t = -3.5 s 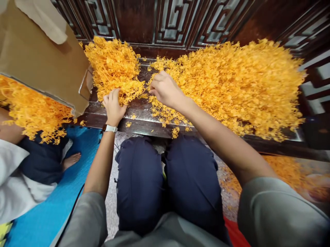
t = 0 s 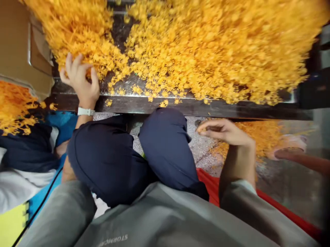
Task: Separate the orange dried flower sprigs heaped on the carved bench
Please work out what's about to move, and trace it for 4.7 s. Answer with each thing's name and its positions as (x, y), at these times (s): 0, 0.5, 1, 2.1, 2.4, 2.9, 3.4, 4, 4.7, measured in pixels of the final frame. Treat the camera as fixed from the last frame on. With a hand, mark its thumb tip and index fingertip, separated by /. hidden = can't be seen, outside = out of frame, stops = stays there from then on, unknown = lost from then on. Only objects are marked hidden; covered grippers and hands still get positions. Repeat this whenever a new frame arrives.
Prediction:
orange flower sprig with long stem: hidden hidden hidden (100, 25) outside outside outside hidden outside
left hand: (94, 74)/(90, 68) (127, 93)/(124, 92) (124, 48)/(125, 61) (97, 49)/(81, 32) (95, 36)/(74, 17) (94, 36)/(68, 9) (102, 44)/(77, 13) (80, 41)/(57, 29) (270, 1)/(240, 11)

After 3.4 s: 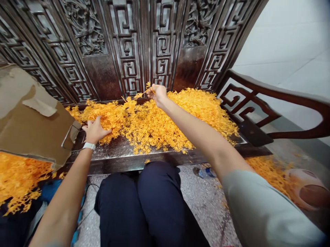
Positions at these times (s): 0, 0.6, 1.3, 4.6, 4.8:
orange flower sprig with long stem: (137, 97) (184, 65) (190, 117) (132, 151) (127, 151)
left hand: (112, 128)/(102, 118) (100, 128)/(90, 125) (177, 119)/(172, 118) (136, 121)/(137, 124) (137, 127)/(136, 133)
right hand: (152, 85)/(151, 89) (204, 41)/(201, 53) (217, 101)/(209, 109) unknown

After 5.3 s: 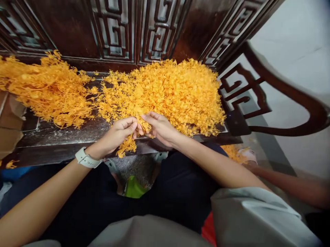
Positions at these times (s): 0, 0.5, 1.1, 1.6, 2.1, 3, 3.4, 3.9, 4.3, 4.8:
orange flower sprig with long stem: (132, 134) (142, 126) (144, 123) (159, 111) (177, 101) (150, 129) (142, 122) (138, 118) (145, 108) (142, 103)
left hand: (143, 125)/(138, 132) (146, 121)/(142, 129) (150, 121)/(144, 129) (162, 114)/(151, 120) (190, 108)/(176, 113) (154, 122)/(142, 131) (141, 109)/(138, 120) (134, 101)/(136, 111) (143, 107)/(140, 119) (136, 102)/(133, 116)
right hand: (139, 116)/(143, 120) (158, 105)/(167, 103) (174, 85)/(177, 92) (189, 55)/(191, 69) (206, 44)/(202, 60) (225, 72)/(228, 72) (186, 61)/(186, 69) (158, 86)/(152, 87) (159, 74)/(167, 83) (173, 60)/(185, 76)

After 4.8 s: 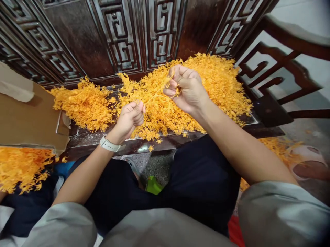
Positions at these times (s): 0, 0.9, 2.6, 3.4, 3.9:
orange flower sprig with long stem: (147, 102) (143, 115) (122, 90) (138, 116) (137, 114)
left hand: (143, 102)/(142, 113) (142, 106)/(139, 112) (129, 110)/(119, 119) (145, 122)/(134, 129) (136, 99)/(130, 121)
right hand: (167, 63)/(181, 73) (150, 113)/(157, 118) (173, 71)/(172, 76) (188, 56)/(181, 74) (159, 82)/(162, 91)

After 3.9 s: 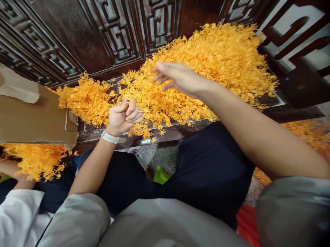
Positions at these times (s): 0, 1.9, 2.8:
orange flower sprig with long stem: (132, 106) (145, 95) (153, 119)
left hand: (129, 90)/(126, 114) (139, 101)/(137, 111) (141, 121)/(148, 124)

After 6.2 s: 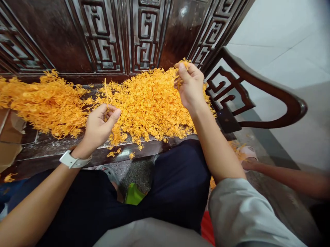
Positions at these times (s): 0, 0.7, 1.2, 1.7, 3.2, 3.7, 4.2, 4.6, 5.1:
orange flower sprig with long stem: (107, 99) (122, 114) (109, 106) (114, 111) (119, 115) (122, 110) (128, 102) (120, 103) (134, 108)
small orange flower sprig: (180, 72) (131, 106) hidden hidden hidden hidden hidden hidden hidden
left hand: (121, 112)/(117, 115) (130, 118)/(120, 126) (124, 111)/(114, 120) (126, 121)/(120, 124) (125, 116)/(123, 112) unknown
right hand: (179, 60)/(174, 71) (121, 100)/(135, 100) (129, 97)/(137, 98) (143, 85)/(153, 92) (172, 80)/(179, 82) unknown

